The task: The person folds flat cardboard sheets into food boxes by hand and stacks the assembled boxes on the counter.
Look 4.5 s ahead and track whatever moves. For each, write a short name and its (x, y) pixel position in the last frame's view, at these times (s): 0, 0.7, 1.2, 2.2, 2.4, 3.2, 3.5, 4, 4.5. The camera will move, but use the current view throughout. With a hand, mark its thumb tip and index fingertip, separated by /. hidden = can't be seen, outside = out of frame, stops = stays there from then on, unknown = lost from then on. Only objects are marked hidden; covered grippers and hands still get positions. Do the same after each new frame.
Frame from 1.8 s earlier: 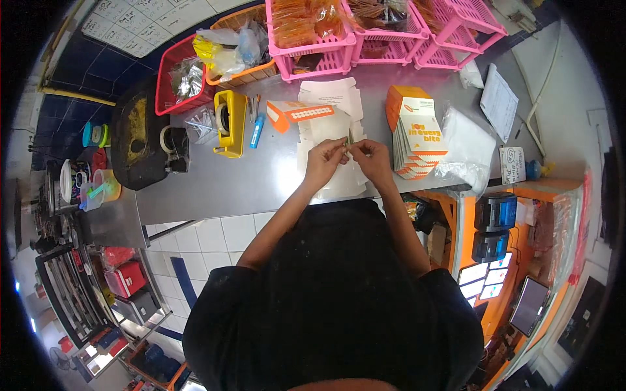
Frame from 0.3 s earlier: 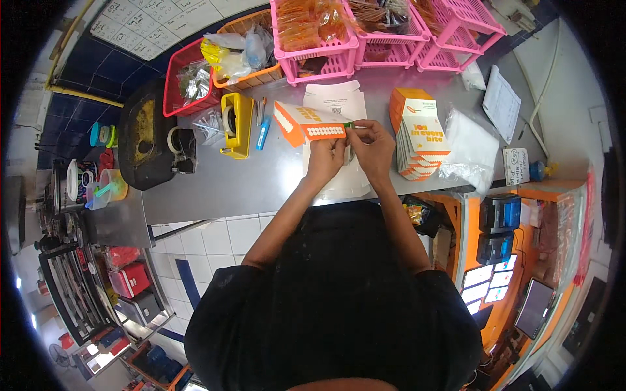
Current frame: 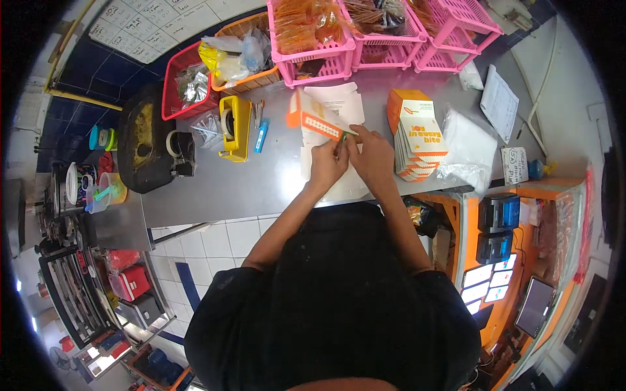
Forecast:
printed cardboard food box: (323, 121) (326, 138) (322, 127) (339, 140) (340, 148) (414, 115) (427, 117) (418, 134) (417, 130)
left hand: (344, 143)/(344, 138) (311, 112)/(315, 111) (329, 117)/(329, 109) (307, 111)/(319, 110) (321, 119)/(326, 116) (387, 106)/(367, 73) (418, 104)/(428, 75) (410, 135)/(421, 106) (390, 136)/(388, 111)
right hand: (346, 135)/(351, 125) (342, 123)/(341, 114) (339, 116)/(339, 115) (357, 103)/(353, 95) (361, 116)/(354, 110) (441, 125)/(452, 118) (435, 141)/(443, 136) (407, 154)/(422, 141) (402, 155)/(413, 136)

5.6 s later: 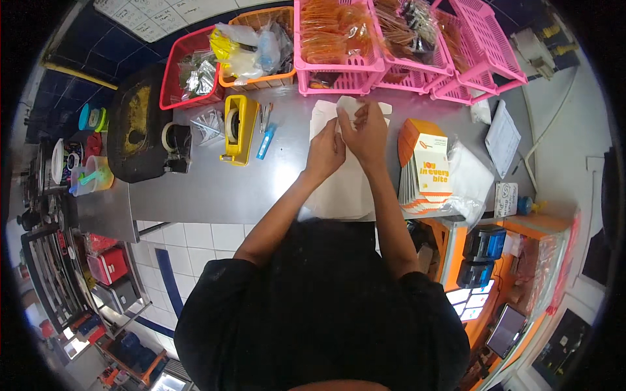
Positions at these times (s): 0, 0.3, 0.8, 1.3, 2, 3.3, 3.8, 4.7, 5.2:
printed cardboard food box: (348, 164) (345, 166) (345, 166) (343, 168) (367, 148) (393, 159) (366, 159) (379, 174) (380, 163)
left hand: (338, 137)/(337, 116) (334, 129)/(335, 121) (332, 120)/(336, 123) (337, 123)/(342, 125) (334, 171)/(332, 165) (351, 159)/(353, 150) (331, 148)/(318, 145) (340, 163)/(342, 157) (340, 162)/(339, 157)
right hand: (344, 108)/(353, 109) (353, 103)/(355, 101) (352, 124)/(352, 117) (346, 131)/(348, 125) (361, 127)/(371, 125) (357, 168)/(366, 154) (344, 186)/(351, 166) (353, 161)/(347, 158) (347, 165)/(346, 158)

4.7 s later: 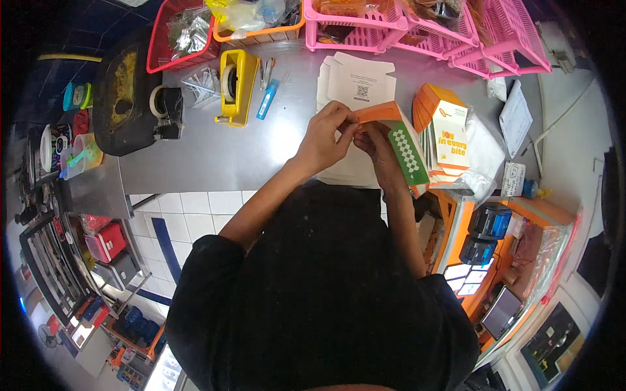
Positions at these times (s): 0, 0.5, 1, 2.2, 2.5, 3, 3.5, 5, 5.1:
printed cardboard food box: (399, 142) (402, 130) (403, 119) (339, 100) (339, 100) (343, 98) (345, 98) (360, 79) (365, 81)
left hand: (353, 125)/(355, 119) (353, 125)/(353, 119) (351, 130)/(350, 122) (351, 129)/(351, 129) (356, 128)/(360, 128) (360, 128)/(366, 125) stops
right hand: (367, 124)/(360, 120) (361, 128)/(359, 120) (356, 125)/(355, 118) (368, 136)/(369, 133) (368, 134)/(370, 133) (369, 130)/(371, 130) (373, 128)/(376, 129) (374, 121)/(377, 117) (378, 111)/(386, 102)

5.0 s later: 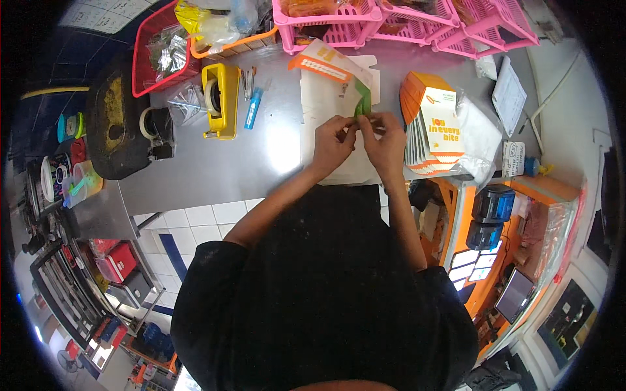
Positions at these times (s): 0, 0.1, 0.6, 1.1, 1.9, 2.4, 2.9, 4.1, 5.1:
printed cardboard food box: (342, 76) (347, 77) (326, 93) (326, 92) (328, 88) (345, 116) (339, 115) (336, 97) (375, 107)
left hand: (354, 127)/(356, 118) (354, 127)/(357, 122) (355, 97)/(356, 93) (358, 106)/(363, 103) (360, 114)/(360, 107) (344, 109)/(350, 109) (332, 84)/(332, 79) (329, 89)/(329, 80) (344, 99)/(337, 75)
right hand: (360, 117)/(363, 112) (363, 107)/(371, 97) (369, 107)/(370, 91) (371, 102)/(378, 94) (367, 104)/(374, 94) (355, 92)/(357, 78) (354, 93)/(356, 85) (367, 87)/(368, 78) (410, 97)/(389, 83)

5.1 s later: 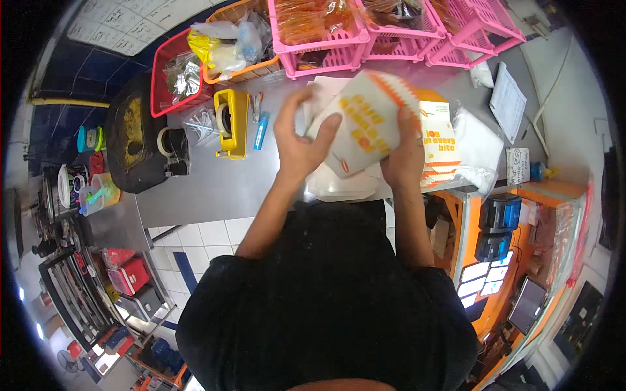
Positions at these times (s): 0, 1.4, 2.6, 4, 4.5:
printed cardboard food box: (364, 122) (431, 151) (440, 166) hidden hidden
left hand: (336, 117)/(329, 96) (421, 152)/(434, 126) (416, 191)/(432, 171) (333, 143)/(342, 120) (341, 147)/(341, 123)
right hand: (394, 109)/(376, 99) (409, 186)/(428, 176) (342, 238)/(347, 244) (386, 219)/(385, 217) (393, 218)/(395, 215)

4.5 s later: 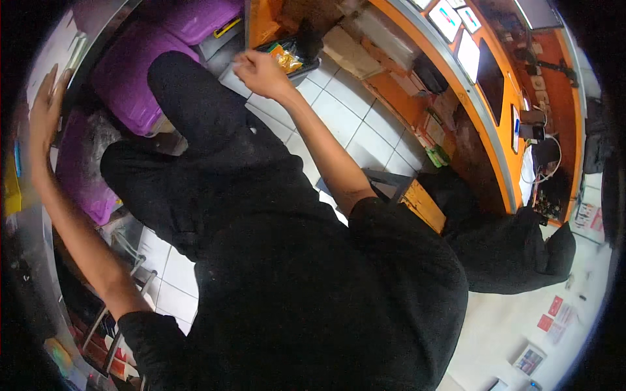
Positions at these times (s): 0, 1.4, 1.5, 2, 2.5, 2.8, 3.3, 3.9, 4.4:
printed cardboard food box: hidden (72, 69) (72, 73) (72, 73) (61, 86) (58, 87) (56, 86) (51, 85) (49, 89)

